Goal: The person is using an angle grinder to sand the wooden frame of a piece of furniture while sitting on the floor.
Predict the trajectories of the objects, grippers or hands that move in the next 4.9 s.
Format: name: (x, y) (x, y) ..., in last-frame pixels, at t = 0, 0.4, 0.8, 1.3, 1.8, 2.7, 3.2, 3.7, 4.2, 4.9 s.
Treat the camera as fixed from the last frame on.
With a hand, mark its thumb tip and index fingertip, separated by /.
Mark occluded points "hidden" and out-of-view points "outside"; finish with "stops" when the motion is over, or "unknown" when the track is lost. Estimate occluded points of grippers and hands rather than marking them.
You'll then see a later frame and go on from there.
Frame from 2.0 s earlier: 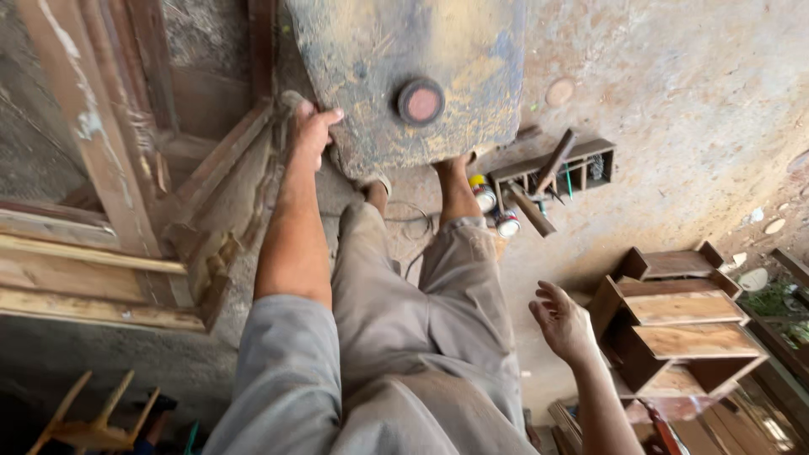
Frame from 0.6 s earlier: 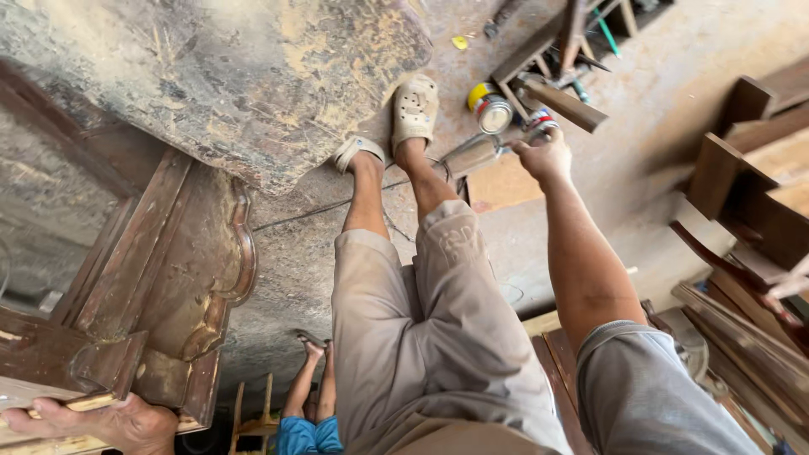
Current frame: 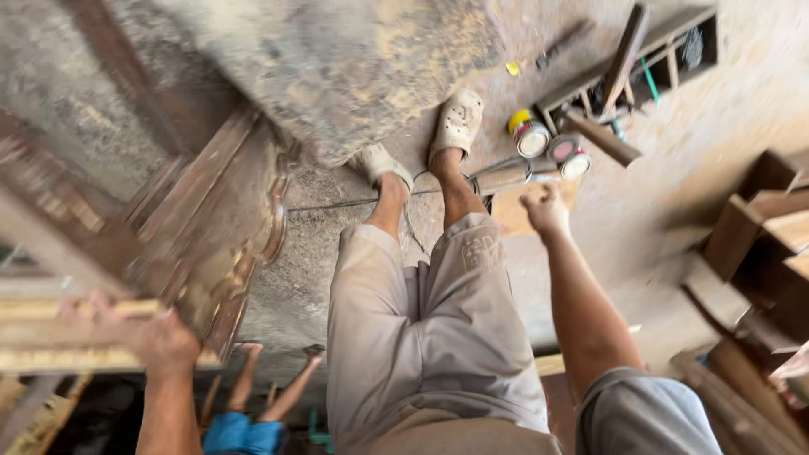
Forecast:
wooden cabinet frame: (126, 227) (105, 201) (74, 191) (152, 188) (161, 147) (145, 115) (83, 103) outside hidden hidden
left hand: (161, 309)/(90, 293) (192, 286)/(137, 273) (184, 341)/(118, 293) (51, 377)/(46, 361) outside outside/(61, 258) outside/(9, 276) outside unknown
right hand: (521, 196)/(547, 181) (431, 256)/(445, 227) (335, 302)/(348, 278) (251, 342)/(258, 327) (277, 318)/(279, 308) (254, 330)/(251, 297) (218, 362)/(225, 321) outside unknown

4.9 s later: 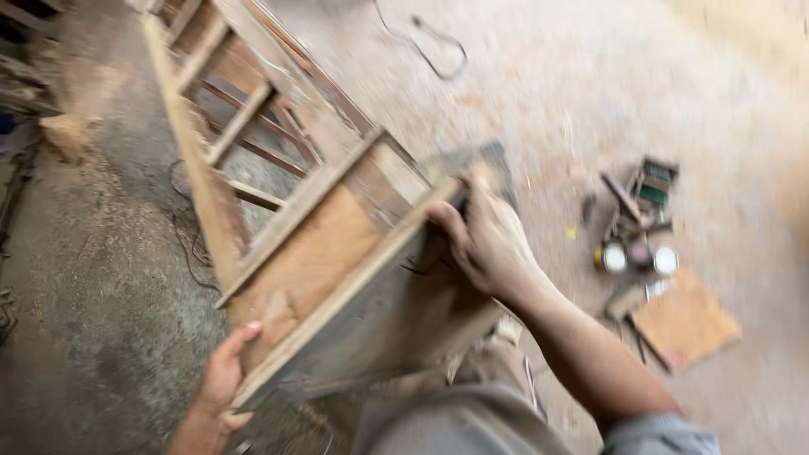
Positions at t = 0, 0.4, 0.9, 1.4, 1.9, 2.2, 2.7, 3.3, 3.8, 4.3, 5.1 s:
wooden cabinet frame: (329, 215) (372, 178) (389, 159) (514, 155) (586, 185) (514, 188) (409, 111) (495, 151) stops
left hand: (254, 321)/(281, 314) (372, 280)/(396, 276) (420, 257)/(436, 254) (404, 274)/(421, 248) (312, 228)/(313, 215) (347, 222)/(339, 169) (357, 221)/(366, 171) (379, 343)/(380, 325) (549, 379)/(551, 367) (588, 385)/(579, 372) outside
right hand: (439, 200)/(460, 171) (565, 120)/(565, 118) (614, 88)/(606, 93) (677, 78)/(645, 84) (588, 139)/(595, 127) (606, 236)/(645, 207) outside outside outside outside outside

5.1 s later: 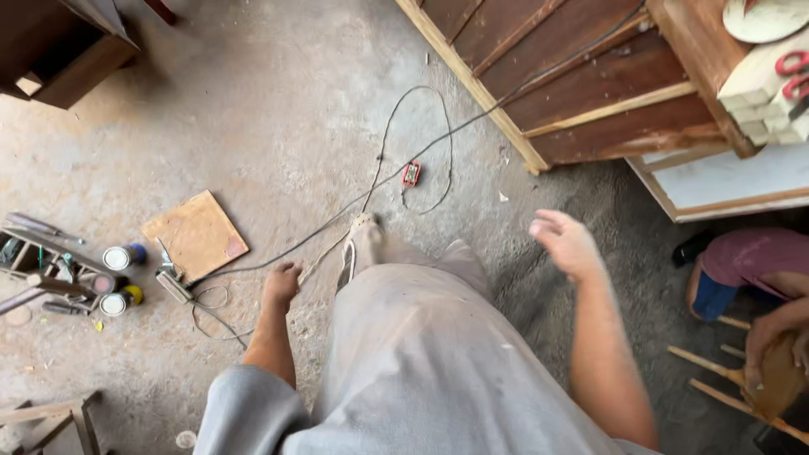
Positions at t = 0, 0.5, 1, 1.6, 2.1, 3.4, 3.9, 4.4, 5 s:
yellow angle grinder: hidden hidden outside (551, 22) (468, 11) (83, 236) outside outside outside
left hand: (302, 265)/(296, 261) (392, 270)/(386, 273) (468, 300)/(459, 305) (412, 189)/(417, 181) outside/(168, 430) unknown

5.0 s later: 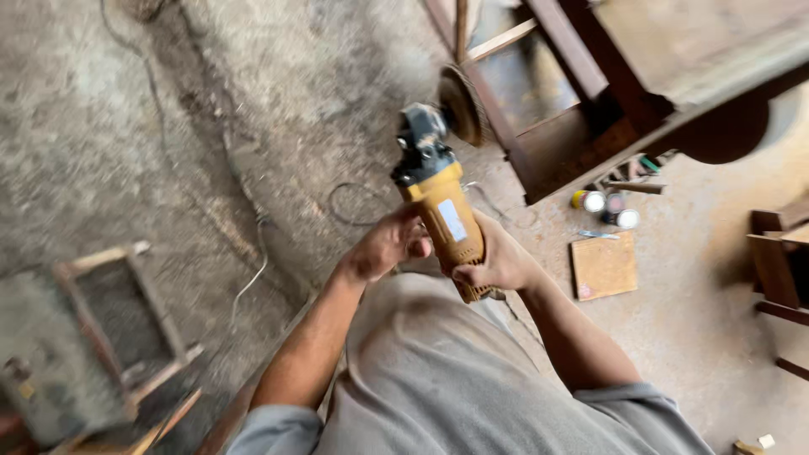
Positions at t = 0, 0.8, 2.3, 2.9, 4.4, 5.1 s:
yellow angle grinder: (442, 202) (379, 113) (427, 264) (402, 167) (419, 154) (441, 151)
left hand: (428, 251)/(444, 205) (323, 36)/(336, 38) (360, 244)/(384, 266) (333, 93)/(357, 121) (373, 118)/(395, 145) (395, 123)/(416, 145)
right hand: (461, 274)/(449, 219) (357, 114)/(385, 76) (423, 251)/(435, 238) (404, 123)/(409, 121) (422, 145)/(423, 140) (446, 138)/(448, 142)

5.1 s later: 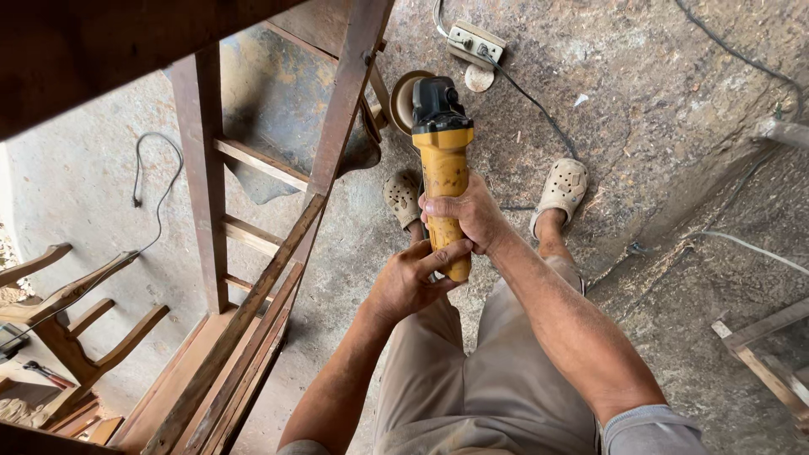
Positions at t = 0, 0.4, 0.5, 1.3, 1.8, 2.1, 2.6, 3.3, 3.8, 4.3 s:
yellow angle grinder: (442, 171) (416, 131) (392, 115) (373, 86) (382, 83) (379, 82) (368, 79) (351, 149) (388, 114) (348, 179)
left hand: (458, 284)/(467, 242) (404, 210)/(406, 190) (383, 158)/(406, 149) (376, 120)/(401, 109) (379, 102)/(407, 108) (378, 101)/(408, 104) (361, 89)/(394, 96) (356, 176)/(382, 168) (392, 140)/(416, 138) (353, 203)/(374, 187)
right hand: (426, 206)/(426, 186) (407, 179)/(416, 131) (394, 164)/(405, 122) (383, 136)/(395, 98) (378, 121)/(399, 104) (378, 109)/(399, 97) (366, 107)/(383, 94) (361, 181)/(374, 160) (390, 149)/(402, 132) (365, 206)/(373, 184)

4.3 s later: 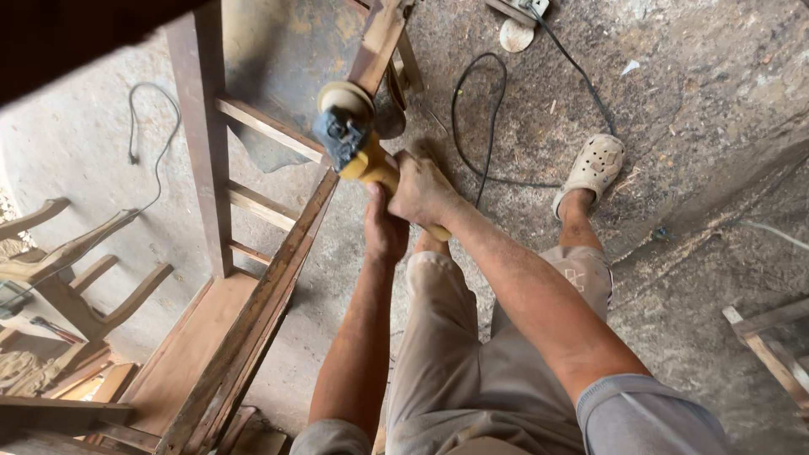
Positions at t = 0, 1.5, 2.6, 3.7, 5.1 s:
yellow angle grinder: (364, 154) (393, 78) (413, 110) (405, 159) (383, 192)
left hand: (370, 183)/(393, 163) (393, 100)/(425, 88) (410, 138)/(443, 124) (405, 180)/(436, 163) (386, 206)/(417, 189)
right hand: (383, 186)/(392, 160) (398, 113)/(414, 87) (421, 148)/(436, 119) (423, 194)/(420, 168) (398, 220)/(390, 199)

